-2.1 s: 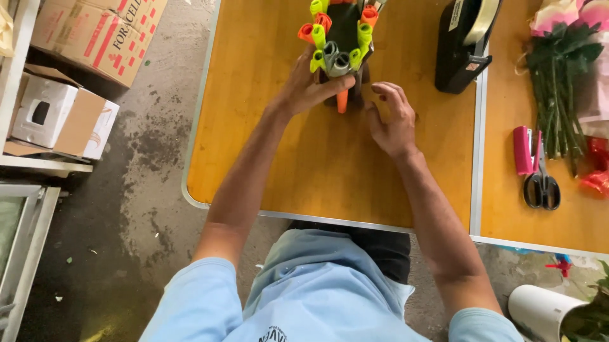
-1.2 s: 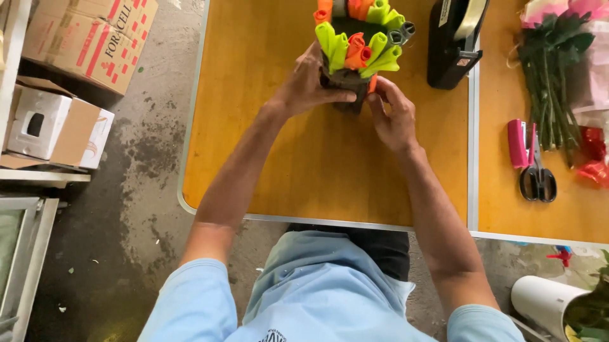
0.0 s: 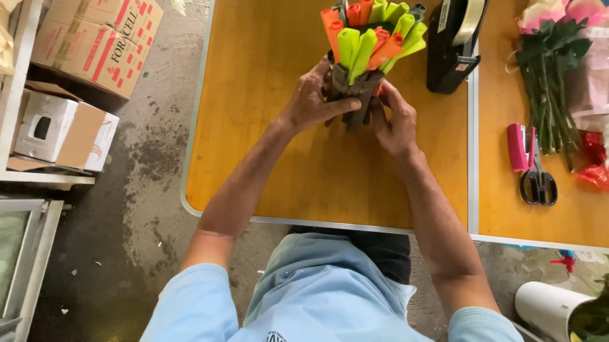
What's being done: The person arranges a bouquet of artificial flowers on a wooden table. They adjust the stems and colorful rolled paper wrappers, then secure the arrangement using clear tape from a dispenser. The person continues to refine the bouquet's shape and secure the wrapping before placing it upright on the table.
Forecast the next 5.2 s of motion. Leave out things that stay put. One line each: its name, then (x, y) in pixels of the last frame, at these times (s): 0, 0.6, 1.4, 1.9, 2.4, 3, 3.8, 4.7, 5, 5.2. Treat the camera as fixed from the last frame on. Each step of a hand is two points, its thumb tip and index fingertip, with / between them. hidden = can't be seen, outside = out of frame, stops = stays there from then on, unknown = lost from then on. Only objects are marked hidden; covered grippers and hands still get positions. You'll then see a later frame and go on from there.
bouquet base of green, orange and grey rolled wrappers: (362, 63) (345, 59) (348, 58) (358, 60) (381, 63) (375, 69) (369, 67) (373, 70) (360, 71) (360, 69)
left hand: (358, 104)/(348, 65) (354, 98)/(341, 67) (337, 94)/(333, 49) (344, 100)/(334, 57) (353, 113)/(348, 62) (345, 112)/(343, 61) (353, 112)/(341, 56) (345, 111)/(342, 64) (349, 113)/(337, 65) (348, 111)/(335, 66)
right hand: (377, 100)/(374, 78) (360, 113)/(376, 79) (372, 105)/(382, 87) (369, 105)/(373, 94) (367, 113)/(372, 102) (372, 109)/(389, 80) (373, 100)/(382, 68) (372, 111)/(377, 97) (380, 108)/(380, 91) (364, 115)/(376, 87)

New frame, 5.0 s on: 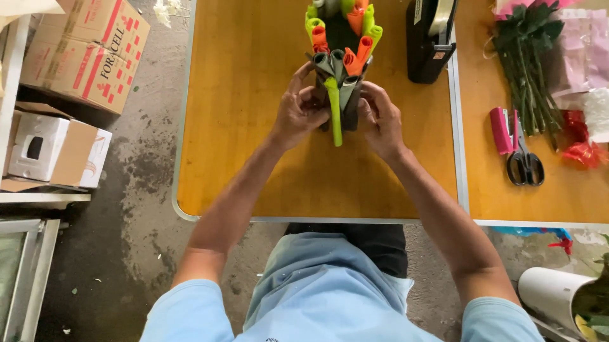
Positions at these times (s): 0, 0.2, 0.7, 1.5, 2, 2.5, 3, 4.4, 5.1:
bouquet base of green, orange and grey rolled wrappers: (339, 66) (338, 65) (341, 62) (342, 54) (341, 50) (348, 52) (350, 63) (361, 48) (355, 32)
left hand: (331, 108)/(316, 63) (330, 107)/(314, 63) (326, 103)/(314, 66) (317, 94)/(316, 77) (320, 104)/(320, 66) (319, 105)/(321, 83) (325, 94)/(314, 52) (314, 61)/(332, 46) (325, 77)/(313, 41)
right hand: (361, 101)/(360, 84) (346, 110)/(355, 81) (354, 105)/(369, 76) (363, 102)/(364, 77) (351, 94)/(362, 49) (379, 79)/(364, 65) (361, 101)/(364, 84) (379, 80)/(381, 53) (358, 81)/(379, 65)

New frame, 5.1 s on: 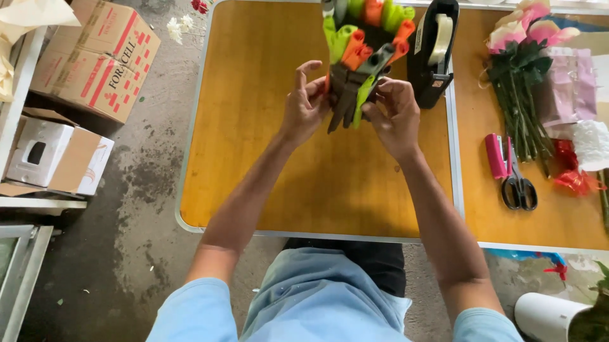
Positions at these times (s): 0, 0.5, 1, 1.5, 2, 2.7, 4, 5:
bouquet base of green, orange and grey rolled wrappers: (361, 59) (352, 69) (352, 67) (355, 64) (358, 65) (358, 65) (356, 62) (343, 65)
left hand: (331, 98)/(321, 65) (358, 121)/(330, 63) (331, 95)/(329, 63) (313, 59)/(336, 43) (370, 224)/(385, 199) (334, 139)/(325, 99) (320, 95)/(322, 86) (327, 96)/(314, 54)
right hand: (362, 103)/(382, 90) (359, 115)/(373, 102) (361, 114)/(369, 103) (378, 98)/(376, 83) (387, 165)/(353, 197) (379, 124)/(403, 94) (343, 114)/(379, 71) (352, 121)/(371, 79)

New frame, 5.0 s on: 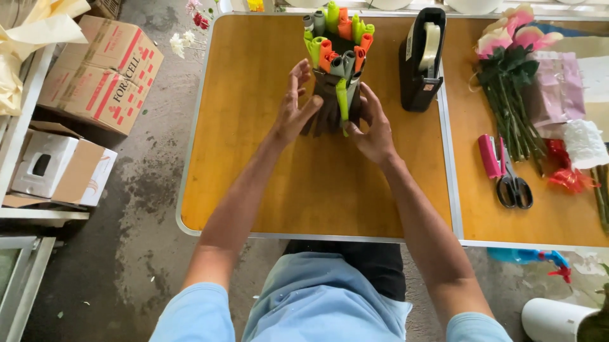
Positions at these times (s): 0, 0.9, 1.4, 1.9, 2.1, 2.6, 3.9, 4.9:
bouquet base of green, orange and grey rolled wrappers: (336, 70) (347, 64) (347, 62) (329, 149) stops
left hand: (320, 99)/(308, 61) (352, 97)/(327, 53) (346, 90)/(321, 42) (329, 189)/(360, 150) (341, 222)/(336, 181) (295, 192)/(272, 167) (257, 279)/(259, 276) (295, 232)/(290, 219)
right hand: (346, 123)/(363, 83) (361, 119)/(366, 90) (367, 110)/(372, 88) (348, 195)/(336, 170) (440, 165)/(440, 151) (477, 152)/(480, 140) unknown

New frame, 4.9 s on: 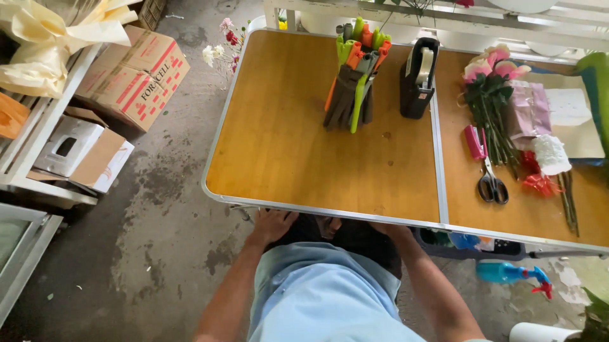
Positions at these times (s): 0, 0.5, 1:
left hand: (301, 216)/(295, 208) (295, 199)/(290, 191) (286, 252)/(272, 239)
right hand: (352, 219)/(357, 214) (386, 209)/(390, 201) (380, 251)/(381, 237)

